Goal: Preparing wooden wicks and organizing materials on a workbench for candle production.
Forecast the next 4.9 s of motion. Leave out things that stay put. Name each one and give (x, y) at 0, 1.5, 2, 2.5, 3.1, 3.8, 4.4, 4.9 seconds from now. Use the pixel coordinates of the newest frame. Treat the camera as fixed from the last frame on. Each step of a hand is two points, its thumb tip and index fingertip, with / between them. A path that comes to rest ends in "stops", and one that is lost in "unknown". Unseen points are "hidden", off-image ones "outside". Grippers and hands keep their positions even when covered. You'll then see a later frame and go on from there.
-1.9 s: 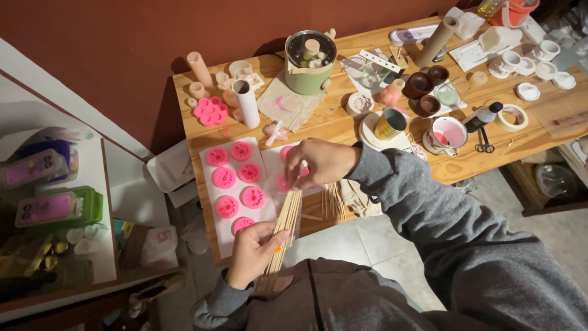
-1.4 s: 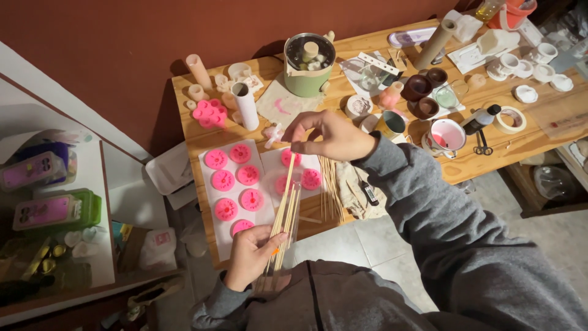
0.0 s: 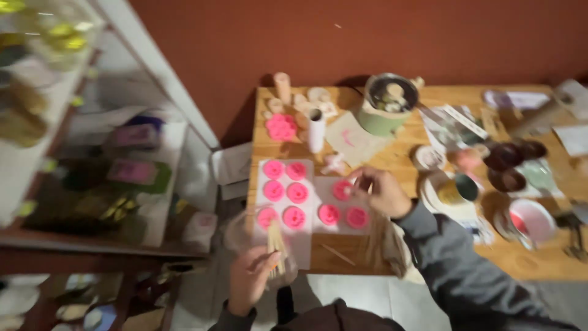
clear plastic bag of wooden skewers: (277, 253) outside hidden hidden hidden hidden hidden hidden
right hand: (352, 196)/(349, 183) outside/(10, 51) outside/(188, 329) outside outside (489, 280)/(482, 276) (446, 254)/(451, 233) (451, 251)/(463, 231)

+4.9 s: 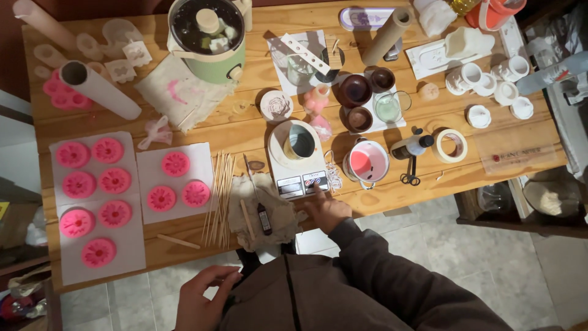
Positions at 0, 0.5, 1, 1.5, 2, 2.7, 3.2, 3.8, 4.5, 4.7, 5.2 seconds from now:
bunch of wooden skewers: (219, 200) (219, 200) (219, 200) (219, 200) (219, 200) (221, 190) (224, 185) (217, 188) (223, 189) (220, 187) (254, 208)
left hand: (236, 279)/(237, 273) (235, 283)/(237, 277) (230, 292)/(232, 285) (216, 292)/(217, 284) (211, 242)/(204, 227) (230, 231)/(207, 218) (227, 221)/(217, 219) (216, 215)/(207, 215) (219, 221)/(214, 220) (216, 222)/(210, 219) (264, 266)/(267, 262)
right hand: (306, 207)/(319, 183) (312, 204)/(320, 184) (312, 207)/(321, 183) (300, 220)/(305, 220) (274, 233)/(272, 226) (266, 229)/(275, 224) (276, 227)/(279, 217) (277, 227)/(278, 219) (257, 235)/(260, 228) (253, 238)/(255, 228) (252, 201)/(247, 214)

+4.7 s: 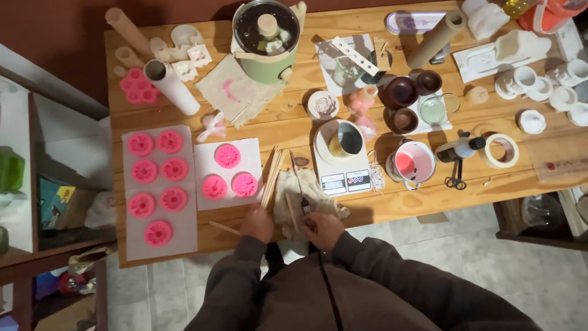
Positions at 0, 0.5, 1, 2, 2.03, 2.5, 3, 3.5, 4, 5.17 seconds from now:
bunch of wooden skewers: (271, 182) (323, 191) (329, 209) (488, 157) (486, 156) (480, 155) (484, 162) stops
flat wooden stick: (226, 229) (226, 229) (226, 229) (226, 229) (226, 229) (226, 229) (226, 229) (226, 229) (237, 224) (163, 114)
left hand: (266, 215)/(259, 212) (325, 250)/(327, 247) (310, 266)/(316, 261) (366, 251)/(372, 248) (364, 251)/(370, 247) (351, 253)/(355, 246) (315, 256)/(319, 251) (230, 259)/(229, 260) (200, 269)/(202, 270) unknown
right hand: (304, 230)/(305, 221) (317, 187)/(312, 198) (329, 233)/(325, 239) (472, 162)/(475, 163) (471, 159)/(477, 164) (471, 159)/(482, 170) (526, 168)/(538, 168) (312, 231)/(306, 225) (252, 233)/(257, 227) (187, 104)/(189, 102)

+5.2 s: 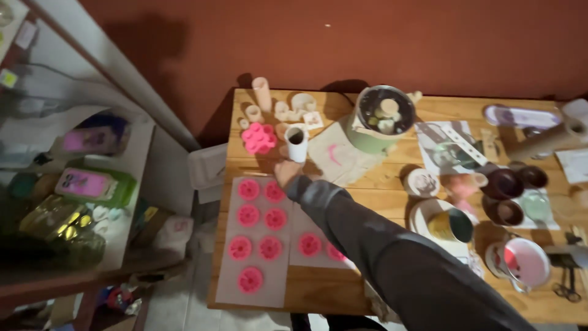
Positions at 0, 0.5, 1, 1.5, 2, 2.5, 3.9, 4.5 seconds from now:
flat wooden stick: (397, 305) (397, 305) (397, 305) (397, 305) (400, 304) (395, 304) (396, 282) (398, 282)
black probe thermometer: (408, 302) (408, 302) (408, 302) (416, 311) (413, 306) (413, 306) (501, 329) (508, 312)
right hand: (285, 169)/(286, 167) (297, 201)/(288, 200) (433, 320)/(436, 318) (411, 324)/(424, 318) (413, 323)/(421, 320) (412, 323)/(421, 319) outside (503, 325)/(515, 327)

